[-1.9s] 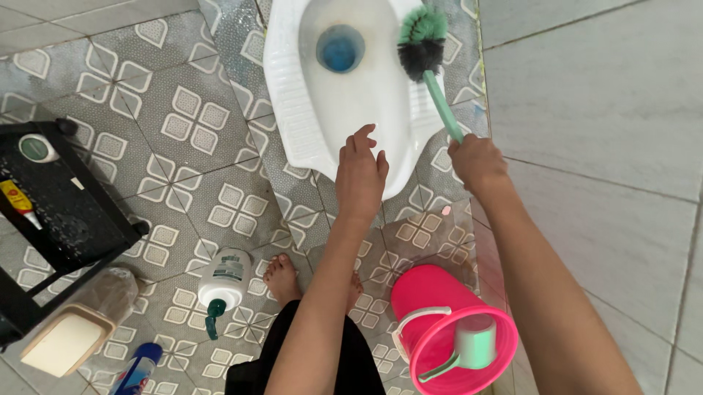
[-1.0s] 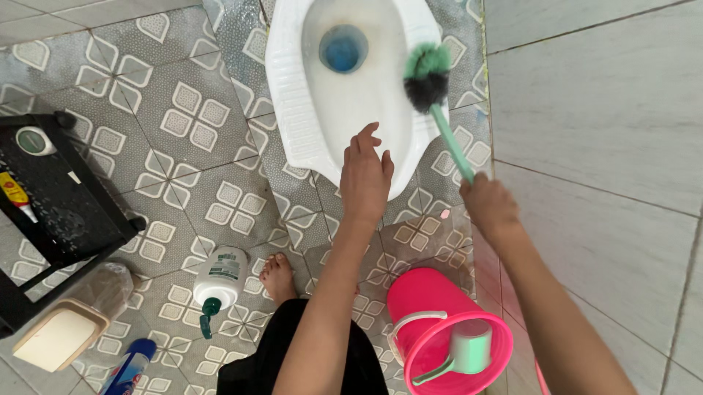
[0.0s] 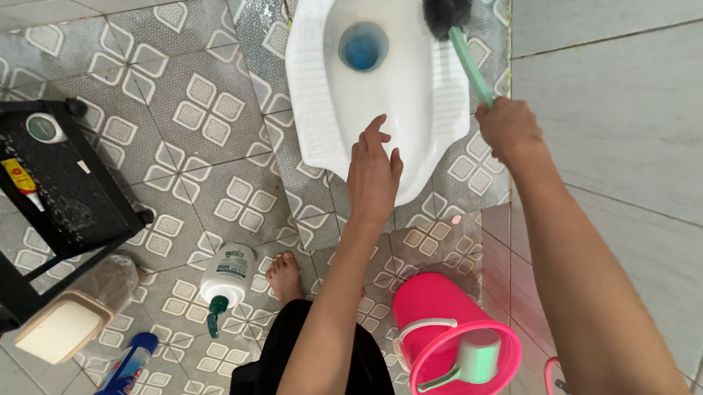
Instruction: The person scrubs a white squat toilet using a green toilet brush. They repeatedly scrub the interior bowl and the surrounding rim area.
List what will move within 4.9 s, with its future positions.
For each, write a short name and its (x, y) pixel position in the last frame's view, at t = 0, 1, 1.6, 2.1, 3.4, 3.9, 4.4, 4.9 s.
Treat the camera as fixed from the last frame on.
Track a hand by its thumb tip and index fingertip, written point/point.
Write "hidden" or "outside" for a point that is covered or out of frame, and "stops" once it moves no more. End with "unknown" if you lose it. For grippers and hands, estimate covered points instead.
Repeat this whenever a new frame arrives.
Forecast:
green toilet brush: (456, 36) (469, 111) (464, 83) (464, 86) (465, 93) (459, 99) (468, 121) (466, 64)
left hand: (395, 153)/(380, 118) (406, 162)/(392, 128) (412, 170)/(400, 135) (414, 173)/(402, 138) (412, 175)/(399, 144) (412, 170)/(402, 140) (410, 166)/(405, 141) (408, 164)/(404, 142)
right hand: (481, 104)/(491, 123) (487, 186)/(498, 201) (479, 154)/(492, 168) (480, 160)/(487, 174) (481, 167)/(493, 172) (483, 178)/(492, 148) (495, 194)/(502, 166) (491, 131)/(496, 102)

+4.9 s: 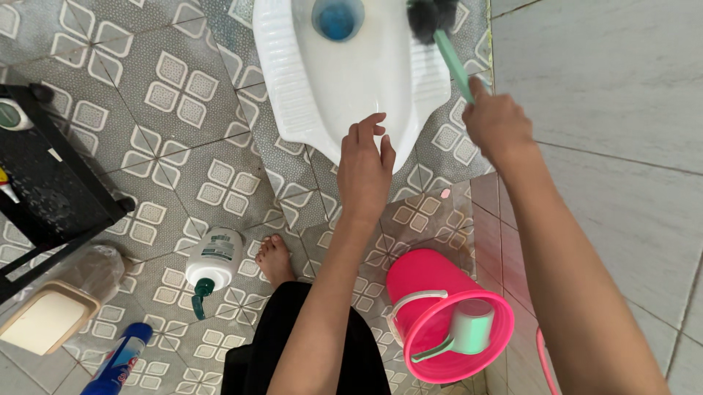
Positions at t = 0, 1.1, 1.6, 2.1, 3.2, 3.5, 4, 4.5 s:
green toilet brush: (440, 37) (444, 63) (448, 109) (429, 117) (438, 73) (436, 47) (441, 125) (445, 106)
left hand: (385, 141)/(380, 118) (382, 144)/(376, 119) (382, 149)/(376, 124) (384, 151)/(377, 125) (375, 158)/(366, 132) (375, 157)/(365, 130) (375, 165)/(364, 138) (375, 175)/(366, 150)
right hand: (469, 105)/(473, 76) (470, 132)/(476, 106) (471, 186)/(479, 160) (454, 196)/(461, 167) (469, 143)/(475, 117) (467, 114)/(473, 88) (472, 198)/(479, 168) (472, 174)/(480, 148)

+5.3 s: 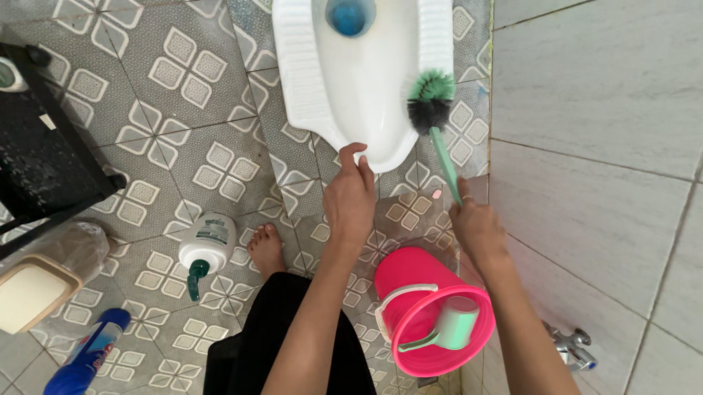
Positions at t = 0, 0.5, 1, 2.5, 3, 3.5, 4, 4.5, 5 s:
green toilet brush: (435, 133) (451, 82) (447, 111) (447, 99) (450, 96) (441, 113) (430, 132) (433, 102) (437, 99)
left hand: (366, 160)/(359, 150) (365, 151)/(353, 124) (365, 159)/(355, 134) (376, 160)/(368, 133) (377, 162)/(368, 137) (379, 159)/(369, 132) (382, 159)/(374, 131) (384, 158)/(374, 130) (384, 153)/(373, 124)
right hand: (455, 203)/(464, 178) (472, 147)/(482, 126) (471, 181)/(480, 157) (470, 164)/(480, 144) (469, 163)/(478, 141) (460, 183)/(469, 160) (449, 203)/(457, 179) (454, 167)/(461, 145) (460, 164)/(468, 143)

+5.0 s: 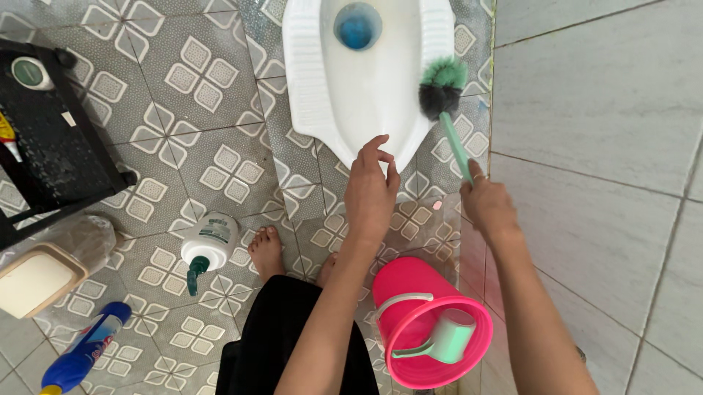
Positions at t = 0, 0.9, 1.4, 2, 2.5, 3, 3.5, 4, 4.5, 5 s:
green toilet brush: (445, 117) (435, 6) (447, 33) (449, 61) (440, 42) (418, 120) (412, 134) (421, 127) (435, 113) (422, 118)
left hand: (392, 166)/(383, 138) (368, 147)/(357, 118) (363, 142)/(351, 111) (360, 140)/(348, 108) (369, 139)/(355, 106) (371, 131)/(357, 96) (375, 128)/(361, 88) (373, 126)/(362, 84) (382, 117)/(377, 79) (397, 114)/(395, 73)
right hand: (465, 181)/(473, 161) (458, 71)/(464, 50) (474, 100)/(482, 75) (470, 129)/(480, 104) (455, 101)/(463, 86) (430, 173)/(437, 156) (419, 189)/(425, 172) (425, 187)/(439, 164) (440, 171)/(446, 155) (416, 175)/(425, 160)

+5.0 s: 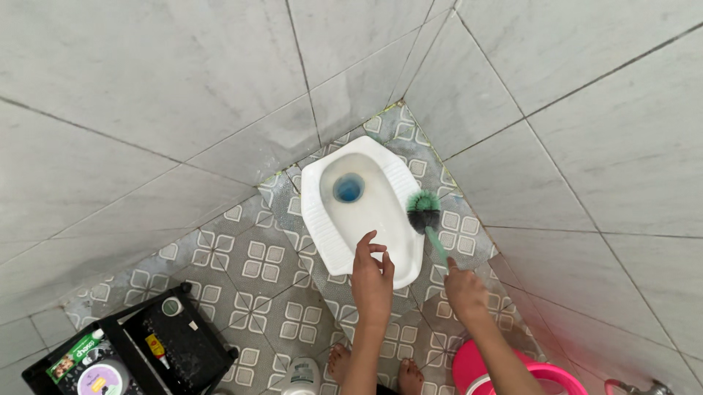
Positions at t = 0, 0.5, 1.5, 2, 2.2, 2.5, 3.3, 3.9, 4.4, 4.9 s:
green toilet brush: (428, 229) (421, 231) (424, 215) (428, 219) (425, 227) (426, 226) (412, 200) (413, 182) (407, 170) (414, 163)
left hand: (386, 257)/(372, 233) (390, 260)/(376, 236) (389, 266)/(375, 242) (392, 267)/(377, 243) (393, 269)/(378, 244) (391, 268)/(378, 243) (385, 264)/(371, 239) (380, 262)/(365, 239) (373, 262)/(357, 238) (367, 260)/(351, 239)
right hand: (447, 277)/(450, 260) (440, 278)/(439, 259) (444, 254)/(444, 244) (446, 262)/(447, 248) (444, 273)/(447, 257) (444, 270)/(447, 255) (433, 241)/(433, 226) (431, 222)/(435, 208) (426, 205)/(430, 192) (432, 196)/(437, 185)

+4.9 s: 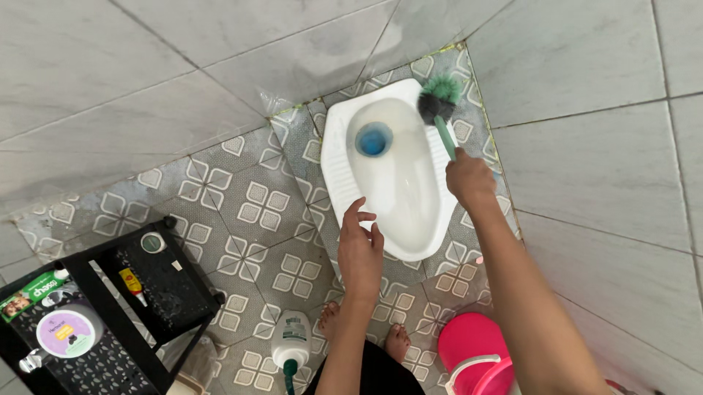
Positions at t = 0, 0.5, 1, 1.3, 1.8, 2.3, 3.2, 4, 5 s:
green toilet brush: (438, 120) (432, 101) (433, 109) (451, 122) (428, 105) (418, 103) (447, 128) (429, 117) (342, 132)
left hand: (375, 228)/(360, 201) (373, 227)/(359, 197) (378, 228)/(364, 199) (377, 227)/(362, 198) (374, 225)/(359, 196) (373, 222)/(357, 195) (378, 225)/(363, 197) (375, 225)/(360, 198) (358, 227)/(340, 202)
right hand: (451, 163)/(457, 150) (447, 142)/(451, 130) (448, 152)/(452, 141) (464, 158)/(466, 148) (447, 150)/(450, 137) (433, 148)/(438, 133) (461, 171)/(467, 157) (438, 165)/(447, 148) (368, 217)/(370, 174)

